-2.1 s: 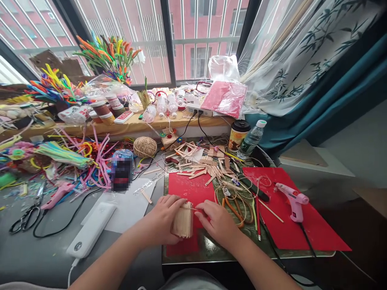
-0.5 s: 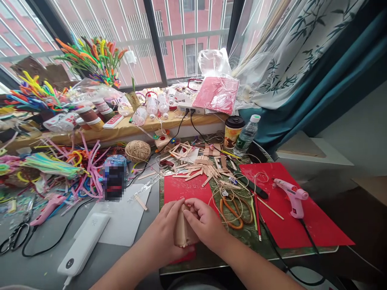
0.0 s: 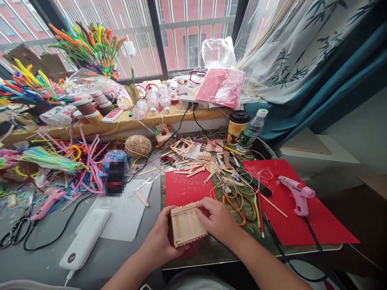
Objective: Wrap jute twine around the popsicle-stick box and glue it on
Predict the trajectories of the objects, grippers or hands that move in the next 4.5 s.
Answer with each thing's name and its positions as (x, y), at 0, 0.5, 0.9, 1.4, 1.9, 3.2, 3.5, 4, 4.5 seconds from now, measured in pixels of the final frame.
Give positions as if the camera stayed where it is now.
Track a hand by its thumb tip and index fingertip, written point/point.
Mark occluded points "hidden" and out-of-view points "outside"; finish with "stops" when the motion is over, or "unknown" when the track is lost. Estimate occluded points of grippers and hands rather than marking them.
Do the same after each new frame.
popsicle-stick box: (188, 225) (195, 224) (196, 224) (195, 221) (203, 226) (203, 222) (201, 220) (192, 224) (194, 224)
jute twine strand: (190, 209) (196, 207) (198, 206) (198, 204) (204, 208) (205, 204) (202, 205) (191, 210) (191, 210)
left hand: (184, 243)/(176, 207) (198, 242)/(197, 201) (198, 241)/(198, 202) (194, 236)/(191, 202) (205, 245)/(193, 205) (208, 240)/(205, 197) (200, 238)/(195, 197) (189, 243)/(183, 204) (182, 231)/(191, 215)
right hand: (197, 209)/(193, 212) (197, 209)/(195, 208) (200, 203)/(197, 202) (203, 204)/(200, 204) (208, 208)/(209, 210) (205, 203)/(206, 206) (205, 207)/(205, 210) (197, 211)/(193, 213) (199, 210)/(195, 215)

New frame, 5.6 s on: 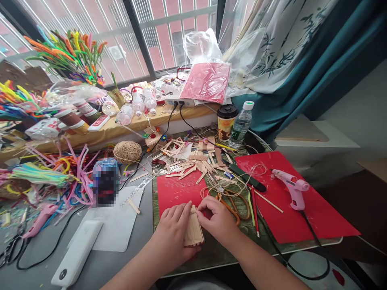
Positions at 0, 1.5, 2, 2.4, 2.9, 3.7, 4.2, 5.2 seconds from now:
popsicle-stick box: (192, 228) (187, 233) (187, 235) (187, 232) (182, 234) (191, 229) (196, 226) (190, 232)
jute twine strand: (194, 212) (186, 215) (189, 214) (186, 215) (180, 218) (191, 212) (197, 211) (194, 212)
left hand: (196, 248)/(196, 205) (197, 266)/(180, 203) (190, 254)/(188, 209) (185, 254)/(178, 209) (179, 225)/(182, 211) (182, 216)/(188, 210) (197, 247)/(197, 207) (181, 216)/(184, 215)
right hand: (200, 212)/(200, 216) (191, 214)/(193, 218) (192, 215)/(192, 219) (192, 216)/(190, 220) (188, 218)/(185, 224) (200, 209)/(198, 205) (202, 208)/(198, 206) (202, 212)/(199, 213)

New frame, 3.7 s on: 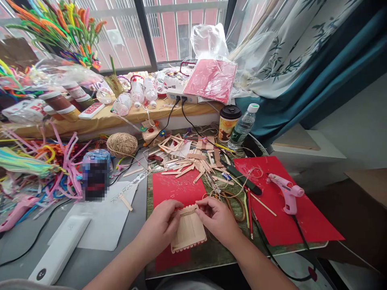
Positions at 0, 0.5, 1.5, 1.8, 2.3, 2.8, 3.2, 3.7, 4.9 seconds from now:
popsicle-stick box: (188, 230) (193, 227) (187, 233) (190, 231) (192, 232) (184, 239) (184, 236) (181, 235) (190, 231)
jute twine strand: (189, 212) (195, 211) (192, 213) (192, 211) (191, 213) (186, 215) (184, 214) (178, 218) (191, 215)
left hand: (179, 216)/(186, 210) (193, 248)/(195, 207) (178, 216)/(181, 215) (176, 216)/(178, 213) (180, 215)/(180, 218) (194, 272)/(185, 205) (191, 257)/(180, 206) (182, 257)/(172, 211) (180, 217)/(182, 215)
right hand: (198, 209)/(195, 205) (200, 209)/(196, 206) (201, 213)/(198, 213) (203, 211)/(200, 212) (202, 212)/(194, 206) (191, 219)/(182, 212) (191, 215)/(187, 218) (184, 224)/(179, 224) (204, 215)/(205, 220)

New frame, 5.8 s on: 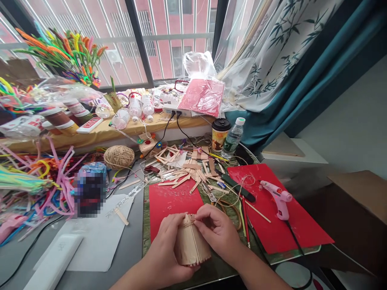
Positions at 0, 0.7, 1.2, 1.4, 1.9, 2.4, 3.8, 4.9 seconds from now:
popsicle-stick box: (190, 242) (185, 244) (182, 245) (179, 247) (180, 248) (180, 250) (183, 240) (194, 235)
jute twine strand: (190, 222) (180, 225) (182, 226) (181, 227) (181, 228) (183, 224) (184, 223) (194, 215)
left hand: (190, 263)/(187, 217) (178, 222)/(180, 226) (176, 223)/(176, 230) (174, 223)/(174, 230) (174, 224)/(175, 225) (181, 266)/(185, 219) (182, 261)/(177, 221) (197, 252)/(196, 211)
right hand: (197, 221)/(196, 221) (184, 226)/(180, 230) (191, 225)/(187, 226) (188, 225)/(178, 216) (190, 226)/(180, 219) (185, 227)/(181, 226) (196, 221)/(193, 226) (199, 219)/(190, 212)

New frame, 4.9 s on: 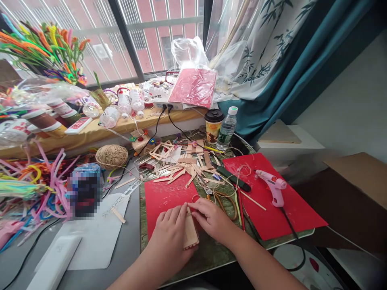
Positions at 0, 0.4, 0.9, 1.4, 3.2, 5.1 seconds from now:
popsicle-stick box: (189, 229) (181, 232) (175, 232) (169, 233) (176, 227) (176, 229)
jute twine strand: (189, 209) (179, 215) (171, 215) (169, 216) (175, 215) (174, 216)
left hand: (193, 245)/(191, 205) (184, 247)/(171, 210) (178, 251)/(166, 211) (181, 267)/(166, 201) (157, 216)/(163, 209) (132, 273)/(141, 272)
right hand: (194, 213)/(185, 206) (187, 214)/(185, 215) (180, 211)/(175, 211) (177, 213)/(170, 208) (186, 212)/(182, 203) (184, 213)/(181, 205)

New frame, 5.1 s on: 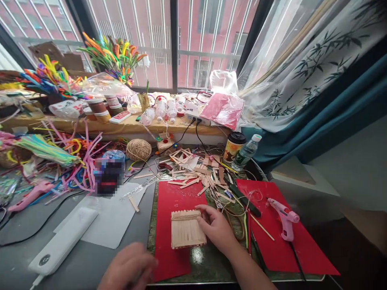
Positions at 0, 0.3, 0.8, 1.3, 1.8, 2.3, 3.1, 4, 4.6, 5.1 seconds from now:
popsicle-stick box: (187, 229) (190, 228) (191, 228) (190, 224) (183, 223) (183, 221) (181, 218) (191, 219) stops
jute twine strand: (187, 217) (191, 215) (193, 215) (194, 211) (182, 206) (184, 208) (184, 205) (193, 207) stops
left hand: (151, 252)/(158, 255) (188, 236)/(190, 204) (184, 249)/(192, 212) (182, 242)/(189, 208) (185, 245)/(183, 197) (178, 244)/(182, 201) (180, 242)/(186, 199) (177, 233)/(185, 202) (179, 233)/(187, 201) (179, 231)/(190, 202)
right hand: (198, 217)/(195, 208) (198, 215)/(195, 207) (199, 213)/(195, 206) (201, 209)/(197, 202) (182, 209)/(179, 206) (193, 207)/(194, 212) (188, 206)/(188, 201) (203, 207)/(203, 208) (203, 206)/(204, 203) (201, 203)/(199, 199)

